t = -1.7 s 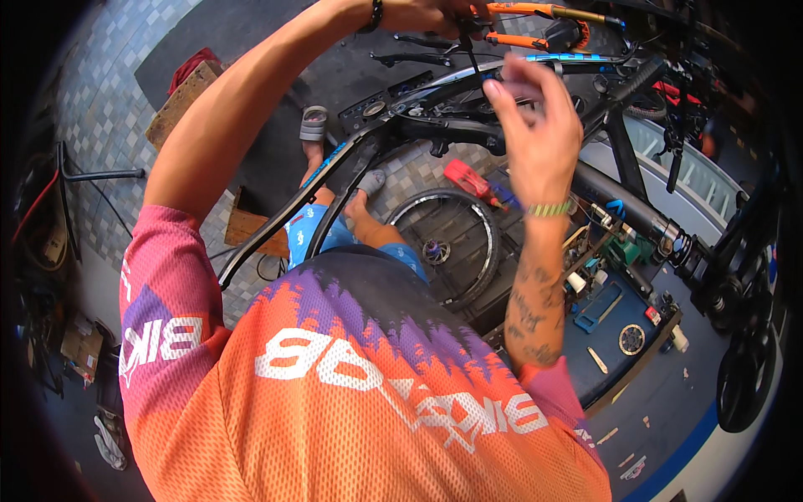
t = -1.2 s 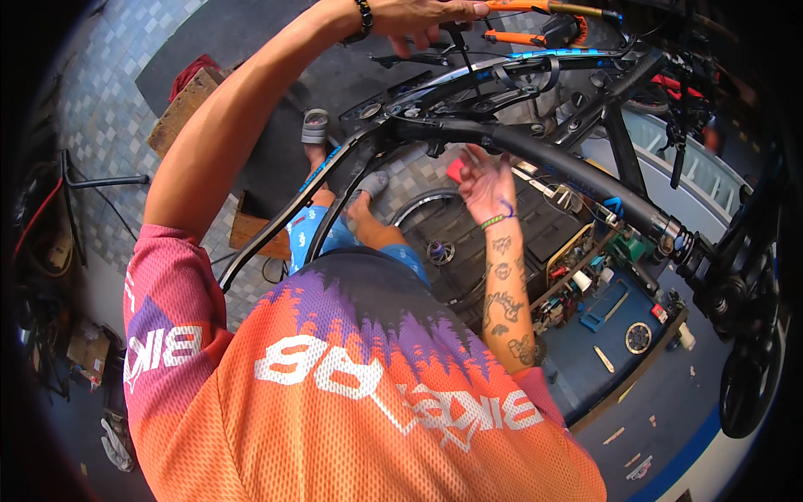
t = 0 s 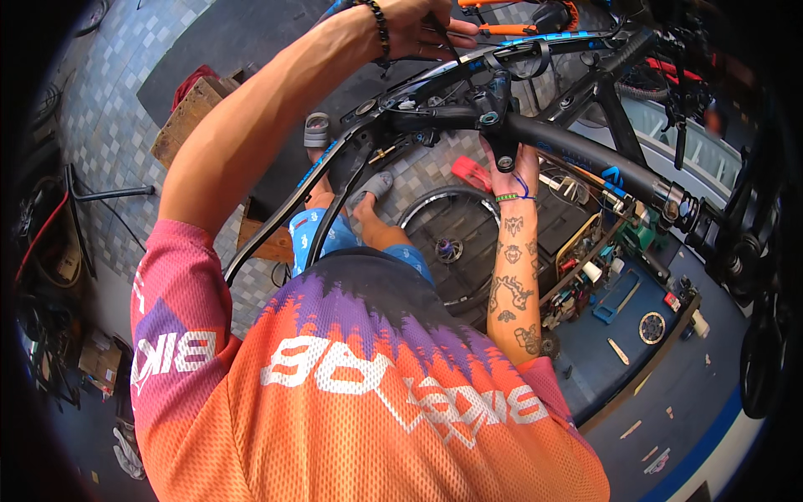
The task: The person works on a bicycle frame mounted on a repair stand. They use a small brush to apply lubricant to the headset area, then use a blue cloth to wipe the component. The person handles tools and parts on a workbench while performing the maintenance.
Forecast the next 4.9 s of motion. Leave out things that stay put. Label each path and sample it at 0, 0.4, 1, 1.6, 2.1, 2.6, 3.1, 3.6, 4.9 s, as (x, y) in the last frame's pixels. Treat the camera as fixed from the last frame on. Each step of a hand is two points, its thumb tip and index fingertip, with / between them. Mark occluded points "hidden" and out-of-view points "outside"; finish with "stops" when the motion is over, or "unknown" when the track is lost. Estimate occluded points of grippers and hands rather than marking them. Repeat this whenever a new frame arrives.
green T-handle hex wrench: (439, 28) (446, 37) (421, 18) (444, 48) (448, 51) (455, 58) (453, 60) (394, 31) (442, 50)
left hand: (448, 13)/(458, 23) (451, 19)/(461, 32) (447, 14)/(424, 19) (474, 65)/(445, 62) (477, 72)/(447, 82) (481, 73)/(439, 90) (478, 73)/(435, 89) (426, 31)/(387, 64) (479, 78)/(451, 80)

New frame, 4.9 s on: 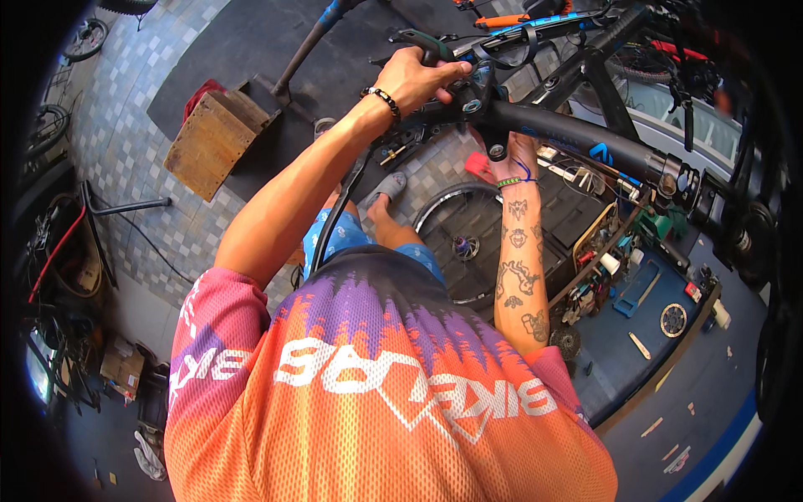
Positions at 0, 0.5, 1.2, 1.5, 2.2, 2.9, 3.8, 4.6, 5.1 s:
green T-handle hex wrench: (429, 46) (426, 48) (424, 51) (429, 51) (404, 55) (466, 123) (466, 118) (495, 138) (484, 135)
black and blue bicycle frame: (499, 114) (503, 117) (499, 115) (499, 115) (499, 115) (471, 63) (459, 68) (462, 70) (465, 75)
left hand: (468, 71)/(442, 75) (467, 70)/(447, 72) (461, 77)/(439, 81) (464, 81)/(439, 81) (427, 69)/(426, 73) (462, 15)/(444, 9) (482, 41)/(468, 33) (489, 39)/(473, 28) (492, 36)/(472, 35)
right hand: (523, 115)/(505, 97) (520, 111)/(503, 101) (497, 113)/(475, 111) (494, 118)/(472, 116) (489, 115)/(464, 113) (463, 128)/(466, 114) (463, 124)/(456, 110) (447, 153)/(486, 127) (481, 144)/(483, 119)

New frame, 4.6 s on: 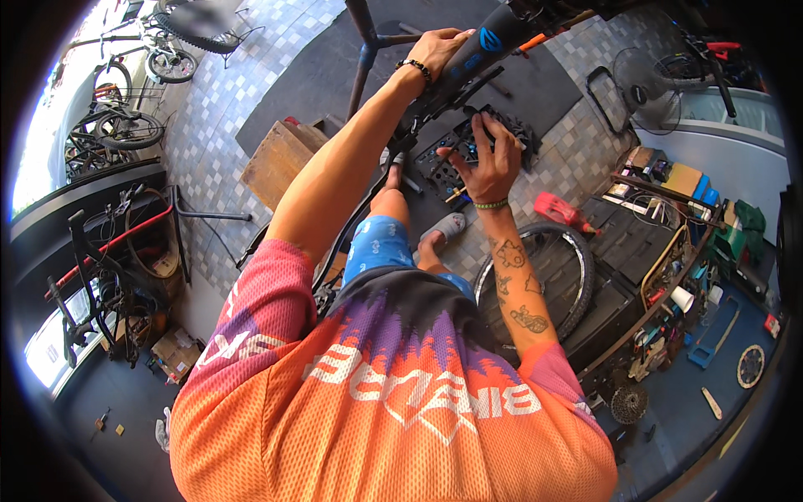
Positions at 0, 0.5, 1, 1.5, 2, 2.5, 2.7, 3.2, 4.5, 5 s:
green T-handle hex wrench: (489, 125) (480, 126) (487, 131) (472, 120) (458, 119) (445, 118) (445, 118) (454, 118) (515, 228) (520, 235)
black and blue bicycle frame: (454, 73) (452, 74) (444, 73) (440, 84) (428, 76) (414, 73) (412, 73) (426, 74) (416, 70) (420, 70)
left hand: (474, 41)/(468, 39) (471, 36)/(465, 43) (448, 26)/(454, 35) (408, 60)/(425, 48) (420, 55)/(418, 61) (413, 49)/(419, 57) (410, 49)/(418, 56) (434, 51)/(427, 64) (417, 46)/(416, 53) (440, 44)/(422, 59)
right hand: (442, 145)/(479, 116) (472, 131)/(481, 113) (488, 129)/(485, 122) (462, 122)/(469, 110) (447, 115)/(448, 115) (432, 106)/(431, 115) (437, 107)/(418, 126) (453, 109)/(427, 127) (516, 224)/(502, 221) (521, 230)/(507, 227)

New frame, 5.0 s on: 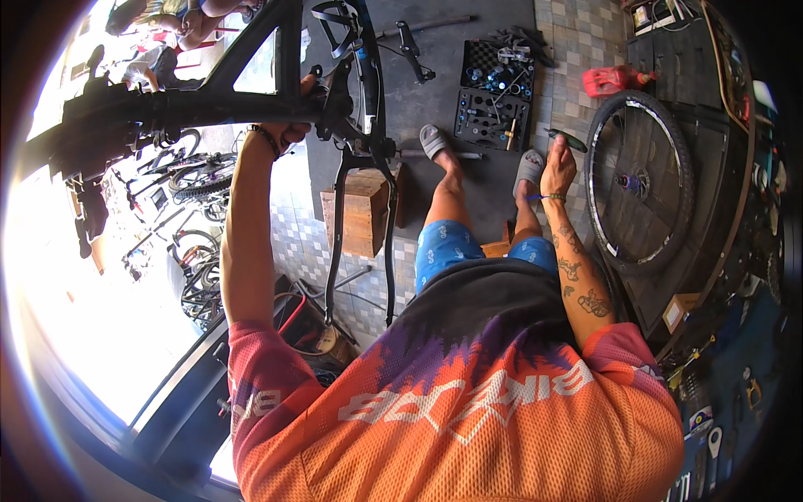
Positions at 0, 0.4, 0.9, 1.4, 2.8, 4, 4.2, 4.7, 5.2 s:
green T-handle hex wrench: (566, 141) (572, 142) (584, 147) (592, 156) (602, 156) hidden hidden hidden hidden
black and blue bicycle frame: (316, 109) (328, 112) (330, 113) (319, 114) (329, 107) (333, 115) stops
left hand: (312, 76)/(314, 98) (300, 87)/(312, 108) (299, 93)/(305, 77) (298, 75)/(322, 62) (323, 105)/(320, 94) (248, 147)/(267, 140) (239, 179)/(261, 168) (250, 167)/(268, 161) (280, 155)/(294, 154)
right hand: (559, 137)/(551, 142) (567, 138)/(559, 144) (580, 145)/(572, 148) (588, 153)/(581, 154) (596, 155)/(586, 157) unknown

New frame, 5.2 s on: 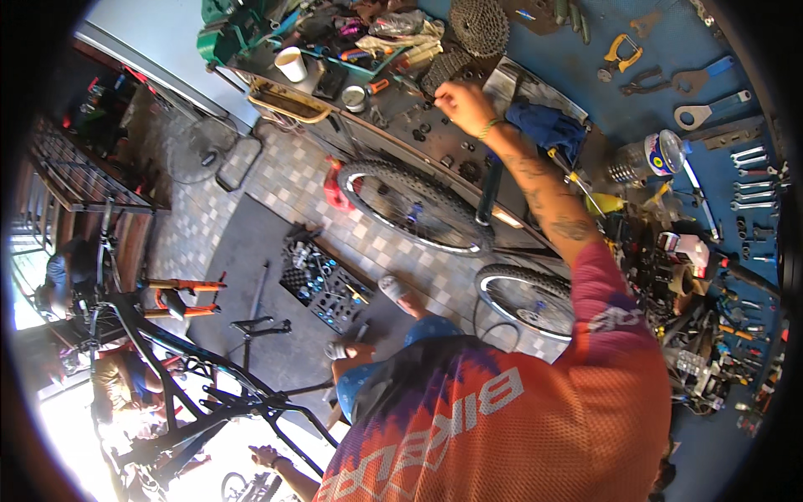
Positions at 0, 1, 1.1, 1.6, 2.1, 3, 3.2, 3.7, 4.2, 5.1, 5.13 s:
left hand: (244, 441)/(254, 436) (288, 371)/(295, 369) (285, 356)/(292, 353) (291, 341)/(298, 339) (289, 334)/(295, 332) (288, 331)/(293, 329) (289, 331)/(293, 327) (303, 332)/(309, 338) (288, 302)/(291, 304) (304, 338)/(306, 339) (302, 339)/(305, 340)
right hand: (437, 102)/(439, 95) outside outside outside outside outside outside (558, 128)/(567, 134) (568, 180)/(577, 171) (514, 96)/(529, 95) (513, 95)/(528, 96)

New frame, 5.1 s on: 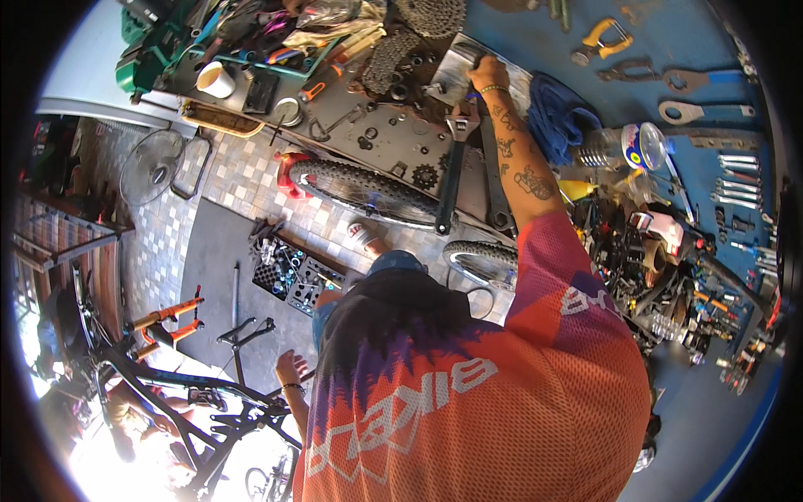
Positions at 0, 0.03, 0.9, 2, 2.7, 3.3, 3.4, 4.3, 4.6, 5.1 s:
green T-handle hex wrench: (474, 59) (468, 60) outside outside outside stops
left hand: (289, 350)/(291, 349) (288, 351)/(290, 350) (295, 346)/(298, 345) (307, 354)/(310, 355) (306, 357)/(311, 357) (362, 381)/(364, 378) (375, 382)/(377, 379) (414, 389)/(425, 385) (428, 400)/(428, 397) (378, 378)/(380, 373)
right hand: (463, 72)/(481, 68) (462, 71)/(479, 69) outside outside (445, 158)/(446, 152) (389, 217)/(379, 207) (402, 204)/(391, 194) (408, 176)/(405, 170) (398, 218)/(394, 214) (482, 155)/(485, 151)

